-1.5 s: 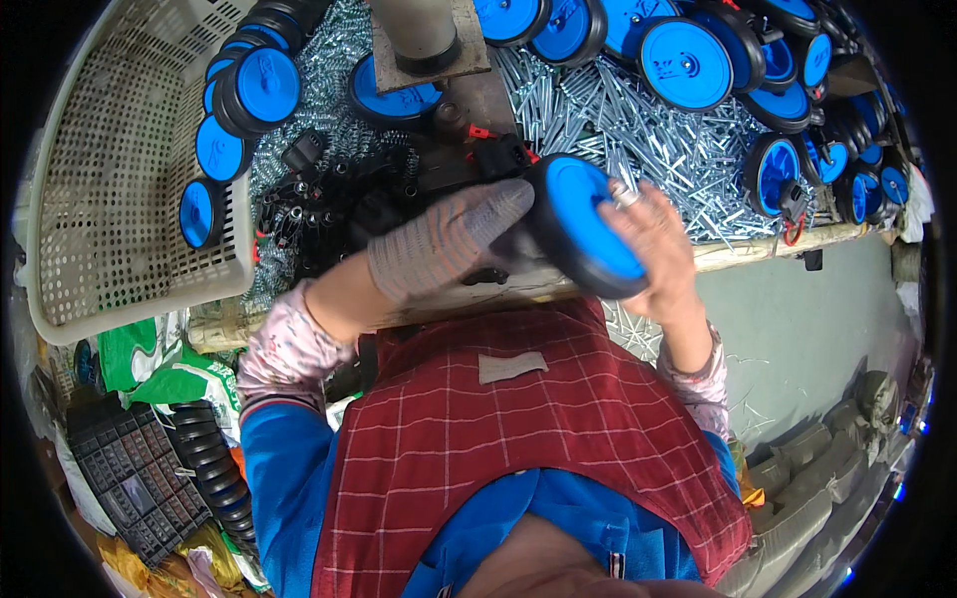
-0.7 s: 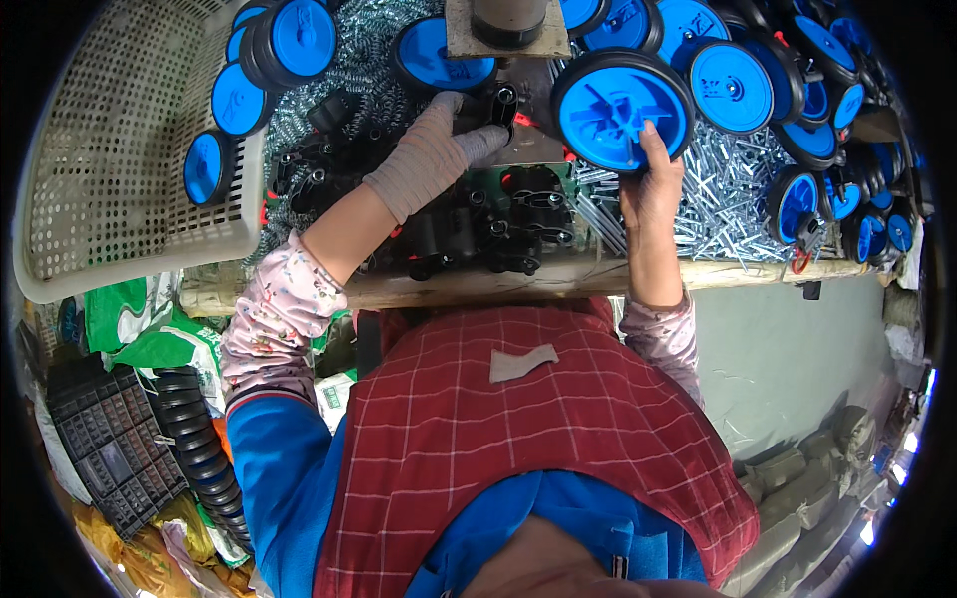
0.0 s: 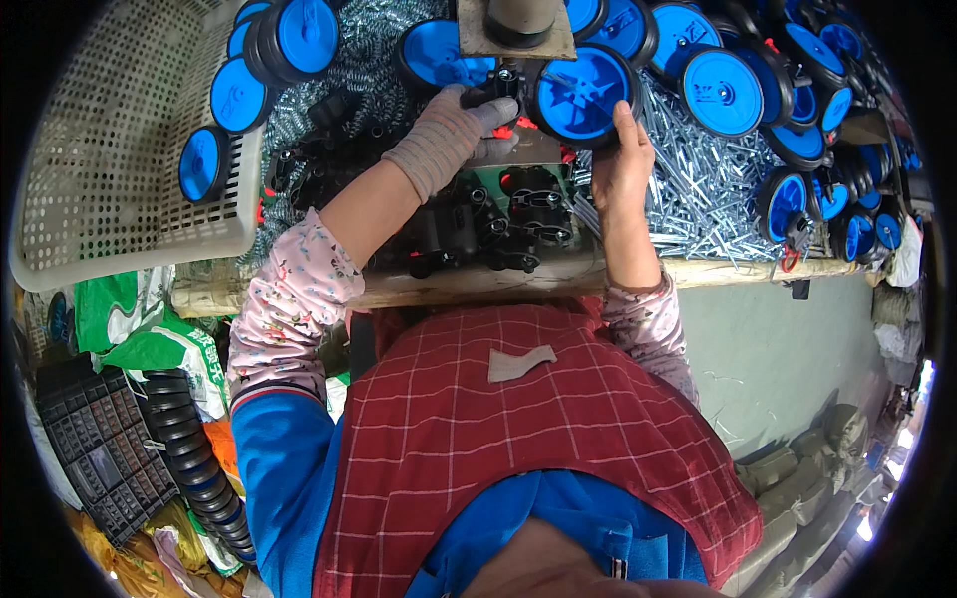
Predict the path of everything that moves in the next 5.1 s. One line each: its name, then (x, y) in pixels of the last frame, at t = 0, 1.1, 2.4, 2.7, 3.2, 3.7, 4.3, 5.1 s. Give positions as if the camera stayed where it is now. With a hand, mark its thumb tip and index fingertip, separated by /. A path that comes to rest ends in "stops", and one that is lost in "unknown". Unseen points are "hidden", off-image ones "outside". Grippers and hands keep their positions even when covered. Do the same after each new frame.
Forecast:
blue wheel with black tire: (585, 96) (680, 56) hidden hidden hidden hidden hidden hidden
blue wheel with black tire: (446, 57) (455, 62) (600, 147) (668, 135) (598, 102) (552, 96) (558, 91) hidden
blue wheel with black tire: (269, 46) (269, 46) (269, 46) (269, 46) (269, 46) (269, 46) (288, 27) (338, 34)
blue wheel with black tire: (305, 34) (305, 34) (305, 34) (305, 34) (305, 34) (305, 34) (320, 35) (365, 66)
black plastic caster bracket: (496, 96) (707, 67) hidden hidden hidden hidden hidden hidden
black plastic caster bracket: (531, 184) (531, 184) (533, 184) (534, 185) (498, 86) (493, 92) (508, 97) hidden
silver metal axle pin: hidden hidden hidden (635, 144) (559, 86) (525, 85) (478, 85) hidden
left hand: (517, 104)/(499, 99) (446, 49)/(416, 21) (560, 121)/(572, 136) (521, 210)/(520, 168) (524, 101)/(514, 112) (522, 106)/(512, 121) (320, 28)/(277, 6) (357, 63)/(333, 53)
right hand: (619, 104)/(608, 94) (738, 64)/(725, 58) (602, 227)/(612, 129) (681, 156)/(680, 151) (604, 113)/(601, 107) (526, 122)/(566, 83) (542, 115)/(577, 72) (628, 187)/(649, 188)

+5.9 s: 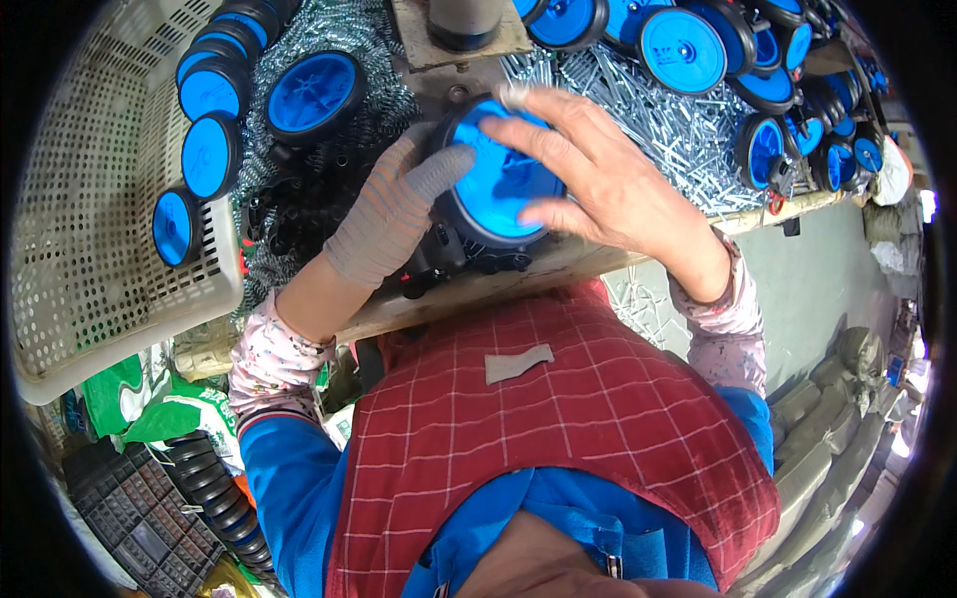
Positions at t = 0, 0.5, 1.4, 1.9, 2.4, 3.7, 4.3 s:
blue wheel with black tire: (498, 172) (633, 111) (547, 82) (515, 95) (607, 35) hidden hidden
blue wheel with black tire: (314, 96) (314, 96) (314, 96) (314, 96) (324, 83) (478, 156) (571, 120)
black plastic caster bracket: (529, 212) (531, 211) (450, 98) (459, 100) (637, 36) hidden hidden
black plastic caster bracket: (435, 254) (435, 254) (435, 254) (435, 254) (435, 254) (435, 254) (467, 229)
silver metal axle pin: hidden (595, 120) (500, 83) (435, 93) hidden hidden hidden
silver metal axle pin: hidden hidden hidden hidden hidden (494, 135) (542, 113)
left hand: (469, 151)/(477, 129) (527, 239)/(519, 193) (468, 105)/(466, 111) (478, 103)/(473, 105) (358, 111)/(333, 95) (443, 158)/(449, 130) (463, 260)/(450, 187)
right hand: (523, 223)/(498, 132) (649, 125)/(644, 122) (538, 104)/(549, 84) (493, 123)/(526, 67) (663, 6)/(649, 2) (507, 248)/(476, 97) (618, 132)/(598, 113)

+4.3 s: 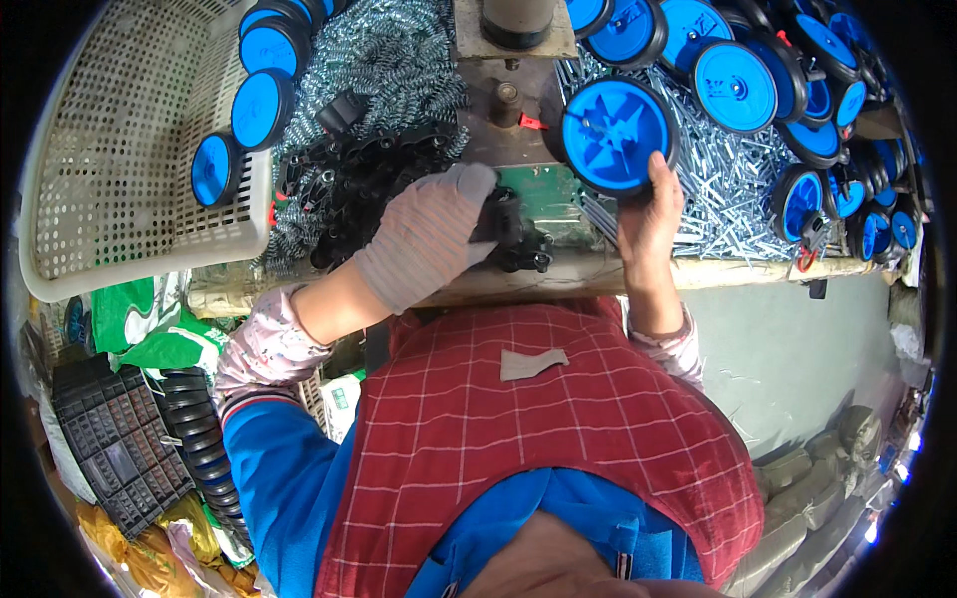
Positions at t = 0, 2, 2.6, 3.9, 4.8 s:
blue wheel with black tire: (260, 109) (263, 114) (371, 150) (469, 148) (491, 166)
silver metal axle pin: hidden hidden hidden (597, 220) (684, 240)
left hand: (485, 251)/(486, 177) (263, 107)/(234, 88) (317, 135)/(321, 100) (408, 144)/(421, 111) (439, 156)/(457, 125)
right hand: (660, 156)/(645, 135) (811, 8)/outside (603, 210)/(611, 206) (594, 202)/(598, 194) (692, 235)/(677, 217)

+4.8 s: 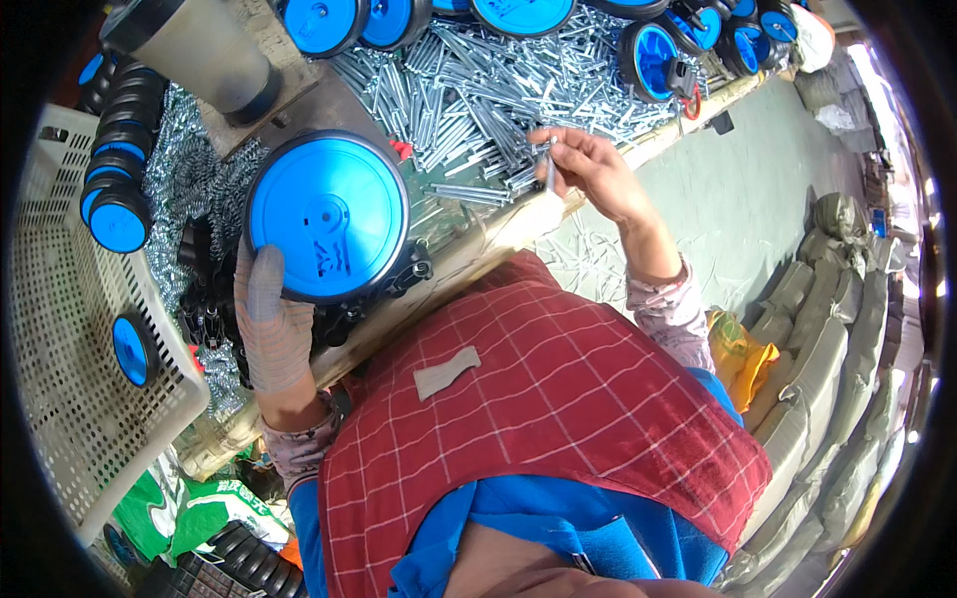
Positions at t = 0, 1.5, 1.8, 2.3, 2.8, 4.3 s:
blue wheel with black tire: (327, 217) (368, 207) (380, 188) (433, 111) (380, 93) hidden
black plastic caster bracket: (196, 244) (196, 244) (196, 244) (197, 237) (415, 201) hidden
silver metal axle pin: (549, 164) hidden (373, 255) (430, 120) (368, 98) hidden
left hand: (264, 251)/(273, 206) (323, 221)/(339, 183) (275, 241)/(289, 209) (203, 238)/(176, 229) (434, 219)/(402, 182) (118, 217)/(110, 196)
right hand: (554, 156)/(531, 148) (403, 257)/(337, 199) (428, 227)/(387, 158) (472, 103)/(460, 98) (427, 78)/(407, 82) (466, 68)/(457, 64)

